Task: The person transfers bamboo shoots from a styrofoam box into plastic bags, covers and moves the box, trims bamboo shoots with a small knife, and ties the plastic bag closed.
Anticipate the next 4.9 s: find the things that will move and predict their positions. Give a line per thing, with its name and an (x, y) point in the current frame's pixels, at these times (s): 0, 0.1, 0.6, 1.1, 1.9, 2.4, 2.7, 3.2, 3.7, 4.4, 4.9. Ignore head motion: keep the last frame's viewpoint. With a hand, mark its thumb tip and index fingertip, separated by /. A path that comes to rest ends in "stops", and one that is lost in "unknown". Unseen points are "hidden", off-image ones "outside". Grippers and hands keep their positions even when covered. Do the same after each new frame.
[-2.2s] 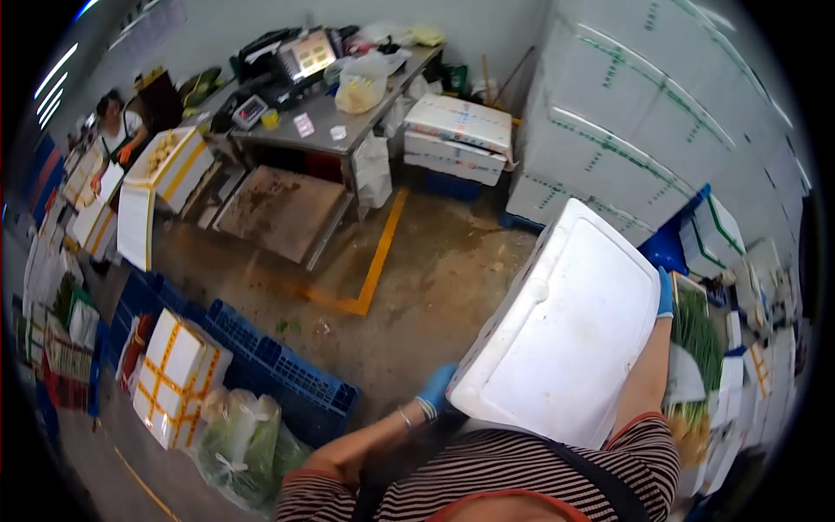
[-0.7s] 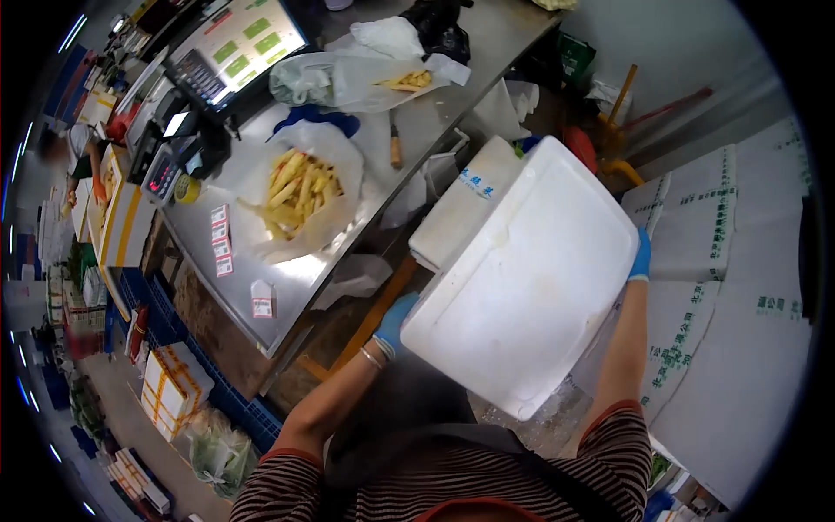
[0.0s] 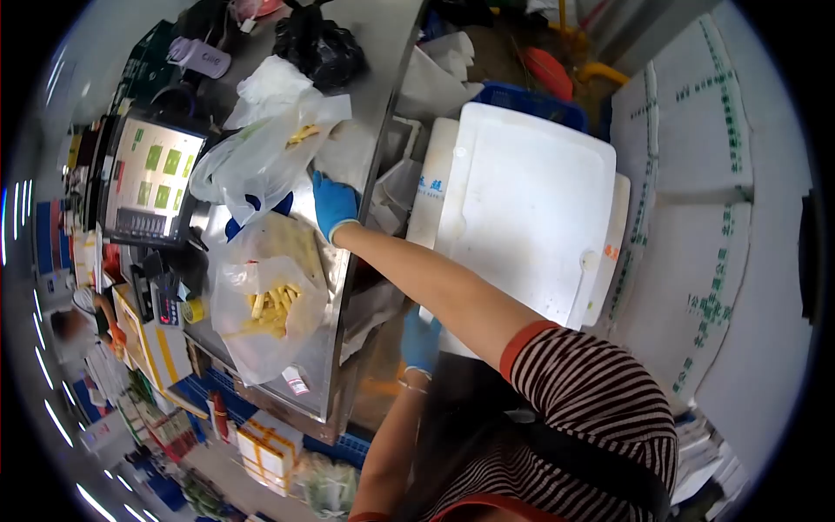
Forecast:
white styrofoam box: (522, 228) (520, 231) (509, 237) (516, 245) (512, 248) (505, 248) (533, 243) (528, 251) (529, 238) stops
white styrofoam lid: (526, 224) (525, 227) (519, 236) (510, 244) (506, 246) (508, 251) (541, 242) (534, 248) (541, 234) stops
small curved knife with wooden handle: (312, 190) (312, 187) (611, 292) (631, 206) (575, 316) (536, 375) (585, 355) (455, 387) (431, 334) (445, 182) (444, 274)
left hand: (442, 313)/(422, 301) (439, 313)/(420, 302) (443, 308)/(433, 305) (477, 229)/(447, 230) (480, 231)/(446, 231) (446, 293)/(455, 287) (498, 324)/(496, 314) (463, 319)/(451, 295) (372, 314)/(363, 291) (357, 295)/(351, 273) (357, 297)/(352, 274)
right hand: (318, 206)/(323, 178) (319, 203)/(324, 182) (611, 282)/(597, 268) (625, 211)/(618, 198) (578, 313)/(567, 318) (548, 363)/(536, 362) (596, 345)/(581, 345) (461, 374)/(449, 377) (421, 332)/(423, 316) (435, 182)/(440, 181) (441, 256)/(439, 258)

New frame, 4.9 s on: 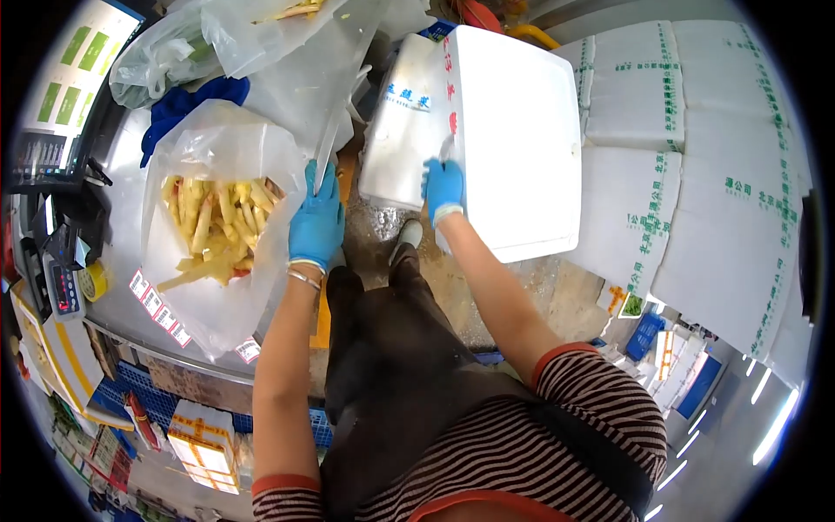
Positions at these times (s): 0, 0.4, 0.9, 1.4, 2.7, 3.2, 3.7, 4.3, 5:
white styrofoam lid: (518, 141) (518, 141) (518, 141) (526, 153) (660, 150) (564, 70) (510, 41) outside outside
small curved knife with wooden handle: (437, 176) (441, 283) (591, 255) (587, 249) (666, 233) (622, 192) (583, 163) (596, 162) (555, 200)
clear plastic box liner: hidden hidden hidden hidden (522, 140) (522, 140) (522, 140) (495, 144) (498, 131)
large red-tipped bamboo shoot cluster: hidden hidden hidden hidden hidden (585, 155) (585, 155) (585, 155) (544, 159)
left hand: (340, 205)/(335, 175) (344, 209)/(339, 185) (454, 241)/(431, 207) (496, 230)/(480, 232) (610, 66)/(599, 84) unknown
right hand: (431, 159)/(427, 162) (434, 284)/(434, 287) (585, 246)/(583, 247) (584, 231)/(577, 237) (681, 207)/(658, 205) unknown

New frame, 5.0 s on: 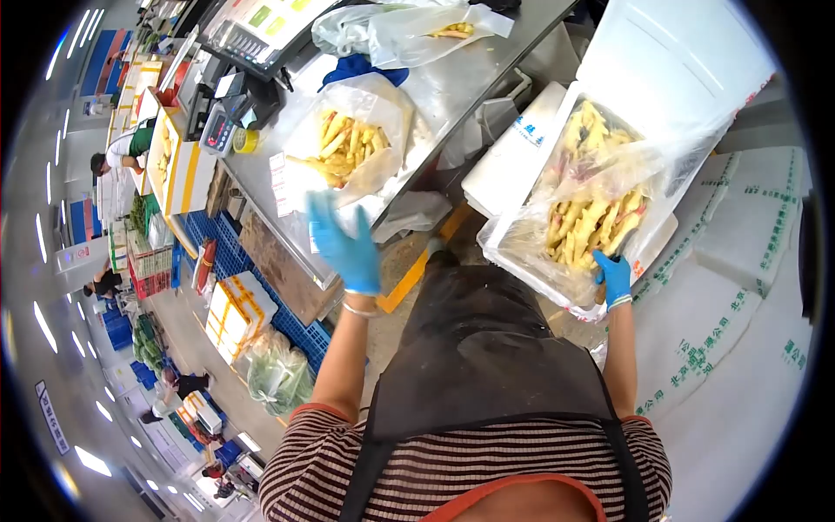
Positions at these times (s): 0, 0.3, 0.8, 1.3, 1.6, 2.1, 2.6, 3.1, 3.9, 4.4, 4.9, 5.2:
small curved knife with wooden handle: (605, 271) (610, 284) (619, 318) (637, 293) (560, 283) (420, 216) (277, 159) (318, 81) (291, 174) (329, 196) (345, 196) (382, 192)
clear plastic bag of bamboo shoots: (347, 144) (346, 135) (349, 155) (343, 155) (342, 153) (325, 150) (328, 150) (328, 149) (344, 155) stops
large red-tipped bamboo shoot cluster: (603, 222) (617, 247) (670, 274) (667, 262) (608, 259) (387, 223) (335, 148) (354, 142) stops
short bamboo shoot piece: hidden hidden hidden hidden hidden hidden hidden hidden (321, 175) (357, 202) (375, 201) (376, 211)
left hand: (355, 207)/(324, 192) (278, 165)/(287, 167) (287, 207)/(294, 186) (283, 218)/(295, 198) (281, 218)/(294, 199) (270, 206)/(268, 178) (273, 201)/(266, 180) (274, 204)/(270, 182) (287, 219)/(283, 206) (362, 210)/(366, 201) (378, 212)/(380, 205) (379, 219)/(383, 210)
right hand: (597, 250)/(600, 251) (608, 271)/(620, 266) (650, 281)/(658, 275) (664, 274)/(667, 261) (605, 275)/(608, 258) (370, 199)/(371, 204) (304, 177)/(324, 162) (329, 84)/(336, 66) (317, 176)/(324, 172) (367, 211)/(381, 190) (399, 208)/(390, 189) (431, 208)/(427, 195)

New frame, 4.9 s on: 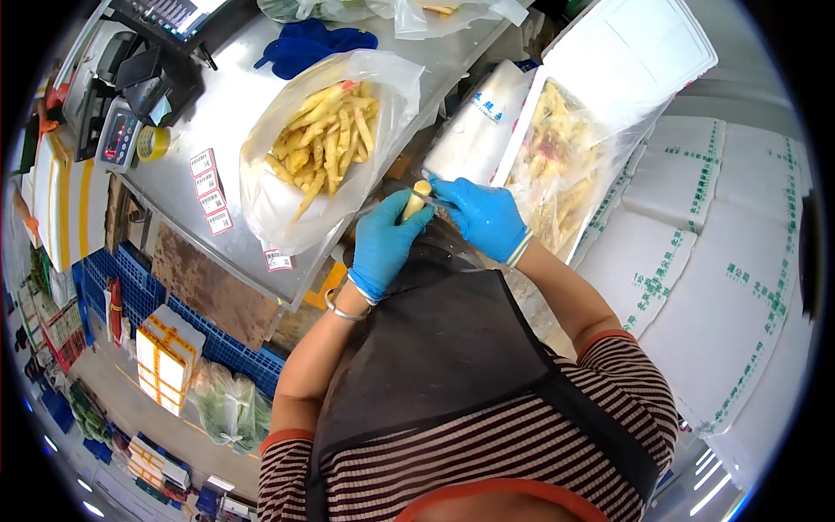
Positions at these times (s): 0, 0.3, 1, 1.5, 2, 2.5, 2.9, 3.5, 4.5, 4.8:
small curved knife with wooden handle: (446, 204) (444, 189) (416, 62) (91, 142) (169, 312) (196, 240) (308, 123) (326, 136) stops
clear plastic bag of bamboo shoots: (326, 141) (326, 141) (321, 143) (217, 319) (214, 338) (227, 305) (216, 317) stops
clear plastic box liner: (564, 163) (564, 163) (564, 163) hidden hidden hidden hidden (564, 184) (569, 234) (528, 206)
large red-tipped bamboo shoot cluster: (326, 124) (326, 124) (326, 124) (212, 300) (205, 338) (221, 308) hidden hidden hidden hidden
left hand: (429, 213)/(420, 203) (437, 222)/(432, 210) (276, 231)/(243, 230) (147, 457)/(148, 441) (202, 412)/(202, 405) (223, 381)/(224, 373) (208, 366)/(201, 359) (528, 262)/(535, 246) (495, 216)/(501, 214) (479, 220)/(485, 215)
right hand: (450, 206)/(437, 185) (460, 200)/(452, 186) (384, 75)/(403, 50) (84, 269)/(98, 265) (167, 343)/(173, 342) (185, 282)/(190, 243) (313, 143)/(311, 119) (551, 202)/(559, 193) (537, 189)/(547, 195) (565, 208)/(567, 205)

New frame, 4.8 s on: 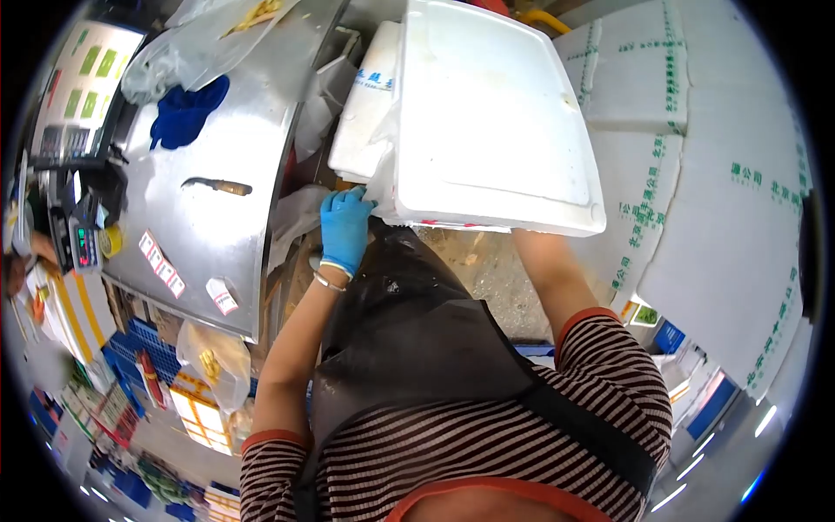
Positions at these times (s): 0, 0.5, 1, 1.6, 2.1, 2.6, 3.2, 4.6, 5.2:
clear plastic box liner: (385, 183) (365, 208) (418, 260) hidden hidden hidden hidden hidden hidden
large red-tipped bamboo shoot cluster: hidden hidden (452, 187) (224, 394) (200, 392) (198, 388) (202, 363) (196, 387) (192, 399)
left hand: (364, 211)/(371, 203) (362, 223)/(367, 217) (351, 227)/(361, 211) (200, 418)/(194, 432) (212, 415)/(213, 411) (212, 414)/(209, 407) (213, 421)/(209, 417) (194, 410)/(190, 407) (194, 400)/(191, 392)
right hand: (481, 156)/(492, 150) (458, 149)/(468, 134) (462, 161)/(464, 155) (229, 369)/(229, 351) (196, 376)/(202, 369) (198, 372)/(201, 365) (218, 353)/(220, 353) (202, 376)/(200, 366) (200, 385)/(201, 375)

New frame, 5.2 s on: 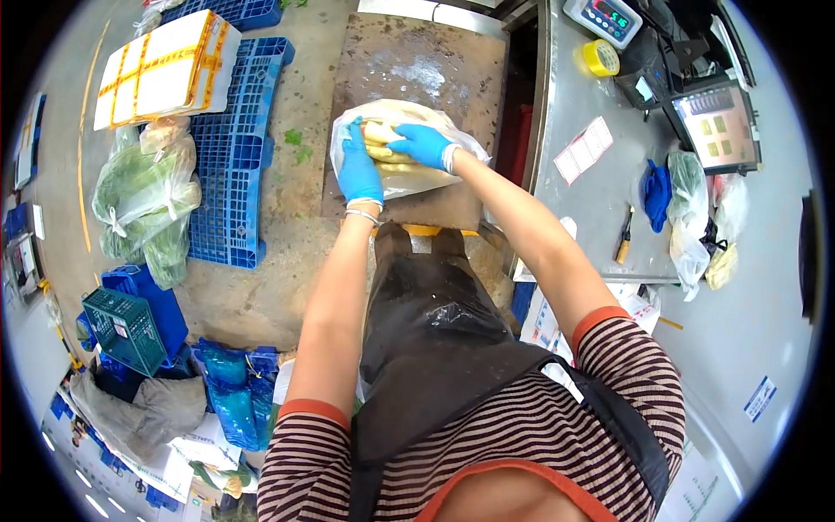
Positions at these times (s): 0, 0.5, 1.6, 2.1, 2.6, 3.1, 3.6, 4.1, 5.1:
large red-tipped bamboo shoot cluster: (389, 141) (403, 152) stops
small red-tipped bamboo shoot: hidden (386, 122) (388, 221) (354, 215) (357, 204) (361, 208) (363, 210) (431, 246) (316, 230)
bamboo shoot with long pale stalk: hidden hidden hidden hidden hidden (369, 182) (471, 175) (462, 222) (317, 199)
left hand: (358, 127)/(365, 117) (353, 161)/(333, 130) (394, 192)/(401, 185) (368, 193)/(362, 186) (384, 203)/(355, 188) (379, 208)/(341, 192) (401, 212)/(385, 174) (465, 256)/(466, 232) (329, 218)/(335, 202)
right hand: (390, 146)/(393, 140) (438, 145)/(439, 133) (418, 227)/(414, 217) (398, 170)/(390, 147) (390, 175)/(378, 162) (367, 191)/(364, 185) (482, 162)/(463, 155) (484, 202)/(466, 190) (385, 200)/(374, 192)

